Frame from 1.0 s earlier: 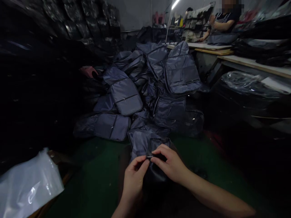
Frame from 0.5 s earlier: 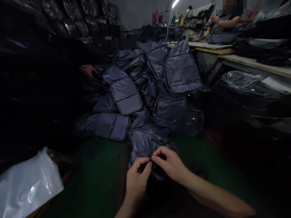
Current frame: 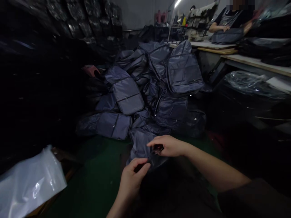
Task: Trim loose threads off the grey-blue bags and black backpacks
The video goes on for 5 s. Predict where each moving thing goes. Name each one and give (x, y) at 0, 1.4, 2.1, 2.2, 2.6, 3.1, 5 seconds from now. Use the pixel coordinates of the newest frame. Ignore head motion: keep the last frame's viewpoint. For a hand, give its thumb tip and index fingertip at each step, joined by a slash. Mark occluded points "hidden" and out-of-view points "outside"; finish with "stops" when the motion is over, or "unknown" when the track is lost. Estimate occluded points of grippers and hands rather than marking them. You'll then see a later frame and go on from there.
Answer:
grey-blue bag: (146, 151) (143, 149) (143, 145) (143, 145) (144, 145) (144, 145) (129, 133)
small thread snips: (157, 150) (154, 167) (157, 151) (158, 147) hidden hidden (178, 145)
left hand: (148, 164)/(147, 161) (140, 156)/(140, 154) (149, 159)/(150, 156) (149, 158)/(149, 155) (145, 154)/(146, 153) (147, 155)/(146, 153) (142, 131)/(141, 130)
right hand: (159, 153)/(148, 146) (150, 170)/(149, 169) (150, 155)/(152, 154) (150, 151)/(153, 151) (152, 151)/(152, 149) (151, 156)/(150, 154) (175, 144)/(173, 146)

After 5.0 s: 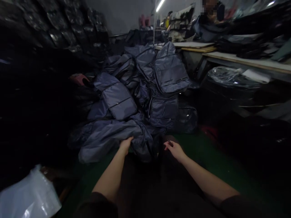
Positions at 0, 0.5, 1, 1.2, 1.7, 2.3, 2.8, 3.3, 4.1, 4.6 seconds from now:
grey-blue bag: (121, 139) (122, 128) (135, 155) (134, 155) (136, 157) (138, 150) (139, 161) (123, 161) (131, 170) (135, 166)
small thread snips: (170, 144) (188, 127) (177, 146) (170, 162) (159, 215) hidden hidden (165, 175) (169, 173) (171, 172)
right hand: (166, 144)/(165, 146) (185, 131)/(183, 122) (170, 148)/(172, 151) (161, 166)/(162, 167) (161, 207)/(162, 205) (175, 193)/(166, 195) (129, 134)/(132, 135) (161, 178)/(159, 178) (153, 130)/(148, 129) (167, 179)/(166, 174)

